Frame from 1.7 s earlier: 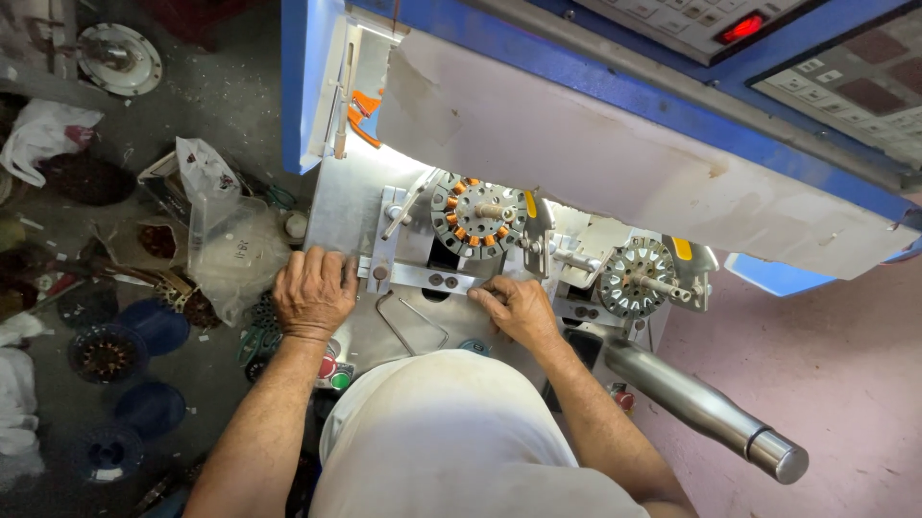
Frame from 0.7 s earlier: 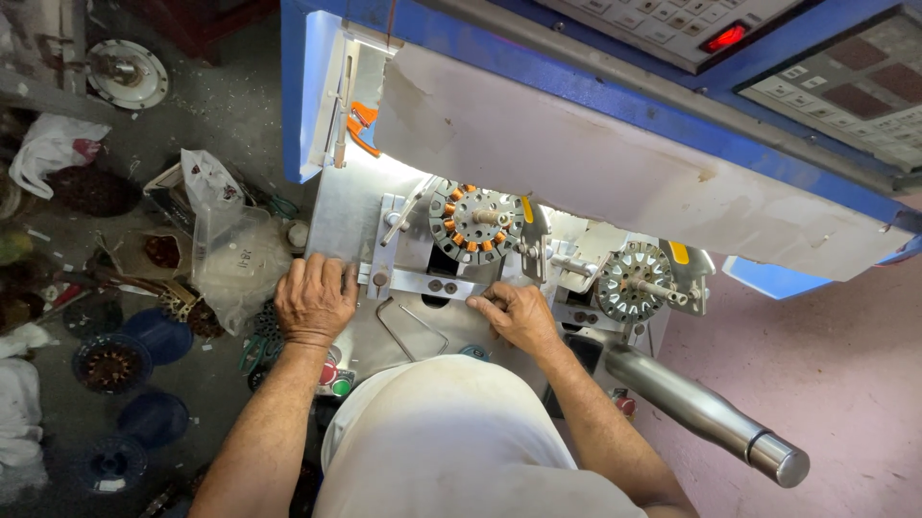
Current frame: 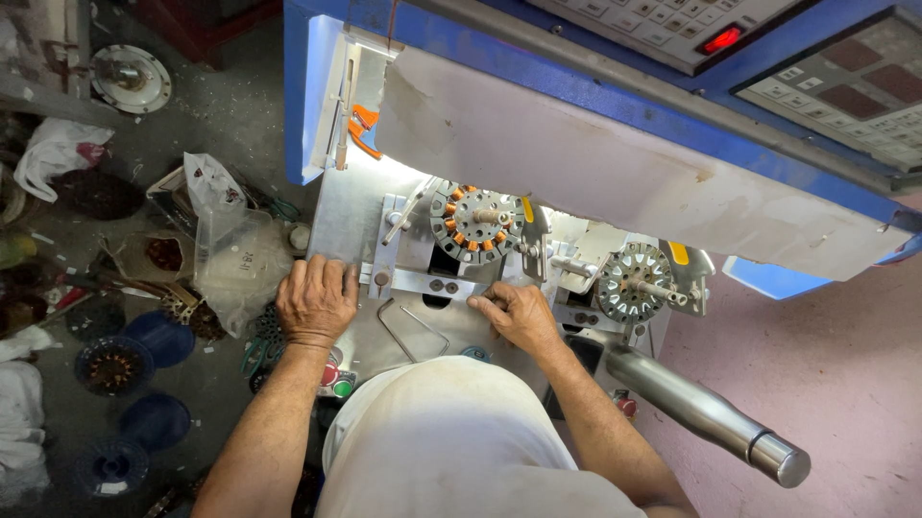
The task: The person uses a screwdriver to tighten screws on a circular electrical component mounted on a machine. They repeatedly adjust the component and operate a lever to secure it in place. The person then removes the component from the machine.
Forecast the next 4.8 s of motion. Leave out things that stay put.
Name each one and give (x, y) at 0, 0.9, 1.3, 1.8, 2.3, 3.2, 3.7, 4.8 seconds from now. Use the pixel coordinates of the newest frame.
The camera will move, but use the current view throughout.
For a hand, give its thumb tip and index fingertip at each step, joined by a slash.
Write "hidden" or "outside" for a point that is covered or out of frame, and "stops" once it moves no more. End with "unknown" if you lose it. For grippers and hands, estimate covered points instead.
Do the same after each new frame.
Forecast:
left hand: (353, 268)/(339, 273) (354, 269)/(340, 273) (354, 269)/(338, 273) (355, 269)/(340, 272) (354, 268)/(340, 272) (355, 268)/(340, 272) (353, 271)/(338, 273) (467, 396)/(495, 378)
right hand: (472, 301)/(483, 307) (472, 304)/(482, 308) (472, 305)/(481, 308) (473, 304)/(483, 309) (473, 304)/(484, 309) (472, 302)/(483, 308) (471, 297)/(483, 303) (378, 351)/(379, 340)

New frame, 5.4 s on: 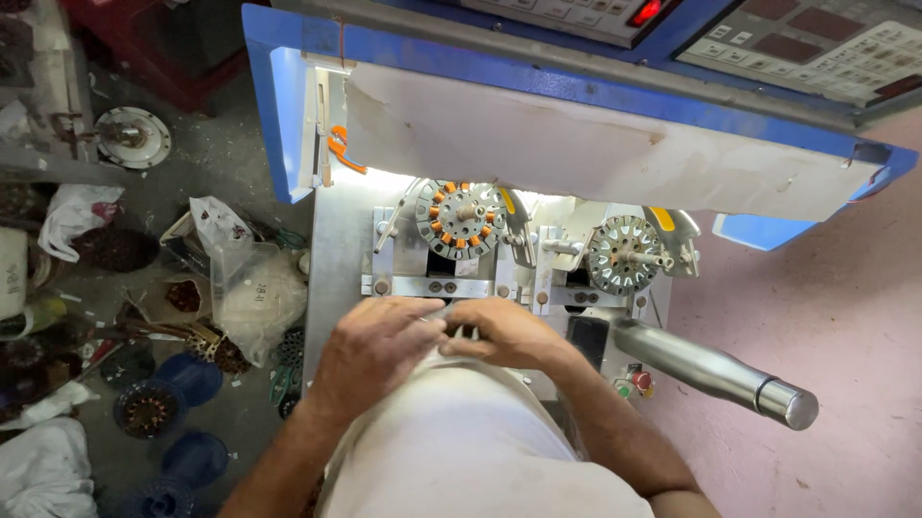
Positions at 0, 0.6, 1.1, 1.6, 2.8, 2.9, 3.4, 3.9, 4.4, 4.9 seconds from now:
left hand: (431, 347)/(434, 331) (368, 338)/(357, 318) stops
right hand: (451, 351)/(448, 335) (524, 240)/(527, 234) (525, 238)/(527, 233) stops

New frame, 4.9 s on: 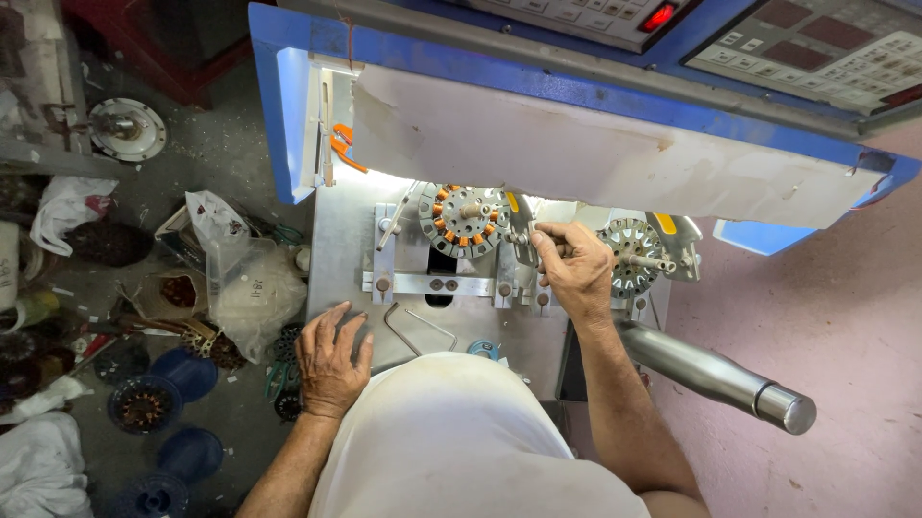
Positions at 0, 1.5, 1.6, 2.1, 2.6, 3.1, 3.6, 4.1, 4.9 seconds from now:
left hand: (369, 339)/(360, 317) (370, 337)/(362, 316) (369, 337)/(362, 316) (368, 336)/(362, 314) (369, 336)/(363, 314) (370, 337)/(364, 315) (370, 340)/(364, 318) (387, 323)/(386, 306) (431, 245)/(417, 202)
right hand: (536, 236)/(535, 230) (543, 230)/(543, 229) (543, 232)/(543, 229) (538, 233)/(538, 233) (538, 230)/(539, 231) (539, 231)/(538, 231) (538, 231)/(538, 228) (574, 170)/(549, 159) (529, 124)/(534, 118)

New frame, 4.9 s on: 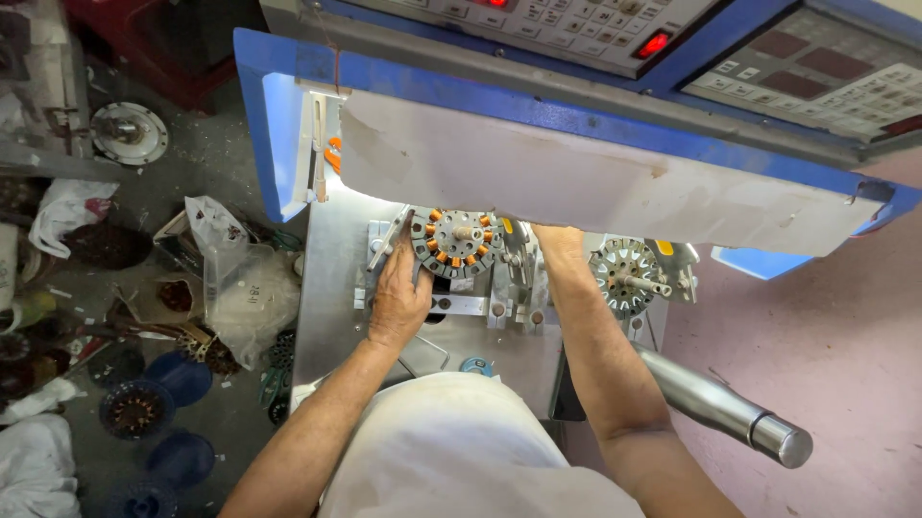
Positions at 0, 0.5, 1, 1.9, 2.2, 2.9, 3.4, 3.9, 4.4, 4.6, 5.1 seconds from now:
left hand: (424, 267)/(412, 223) (422, 247)/(410, 203) (434, 230)/(428, 204) (422, 213)/(437, 206) (418, 214)/(434, 206) (420, 214)/(438, 210) (426, 220)/(438, 209) (426, 222)/(439, 212) (436, 254)/(429, 216) (438, 252)/(425, 213) (443, 245)/(431, 207)
right hand: (527, 150)/(532, 143) (514, 152)/(519, 145) (515, 173)/(517, 168) (463, 230)/(471, 216) (466, 209)/(478, 205) (463, 208)/(470, 204) (459, 235)/(465, 215) (473, 221)/(473, 213) (489, 212)/(489, 203) (467, 219)/(474, 206) (489, 236)/(459, 228)

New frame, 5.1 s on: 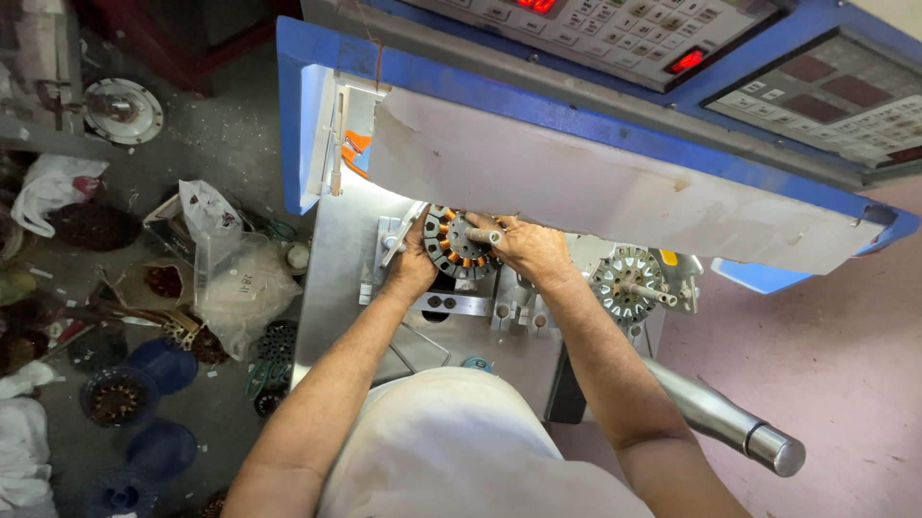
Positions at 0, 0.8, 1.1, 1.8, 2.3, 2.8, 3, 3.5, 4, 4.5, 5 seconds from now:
left hand: (449, 243)/(439, 204) (484, 296)/(417, 214) (496, 277)/(424, 201) (407, 336)/(394, 314) (353, 399)/(343, 387) (352, 412)/(349, 373) (353, 401)/(342, 370) (374, 353)/(365, 344) (523, 445)/(533, 432) (565, 442)/(600, 398) (572, 461)/(579, 399)
right hand: (496, 236)/(466, 226) (533, 127)/(536, 122) (526, 118)/(536, 111) (533, 188)/(542, 172) (537, 296)/(562, 258) (536, 326)/(560, 292) (533, 331)/(557, 297) (485, 348)/(485, 333) (401, 382)/(394, 365) (386, 408)/(375, 399) (388, 417)/(376, 405)

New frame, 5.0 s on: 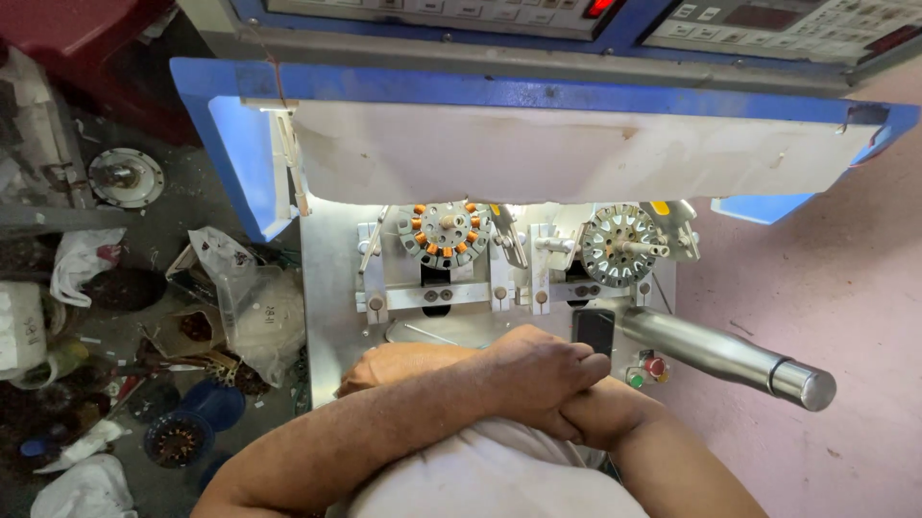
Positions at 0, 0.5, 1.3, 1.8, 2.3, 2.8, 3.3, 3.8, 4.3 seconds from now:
left hand: (578, 441)/(577, 379) (578, 487)/(590, 436) (605, 494)/(607, 444) (337, 291)/(325, 298) (343, 281)/(329, 279) stops
right hand: (388, 425)/(377, 416) (382, 452)/(372, 442) (414, 441)/(401, 430) (520, 265)/(520, 248) (517, 231)/(520, 229) stops

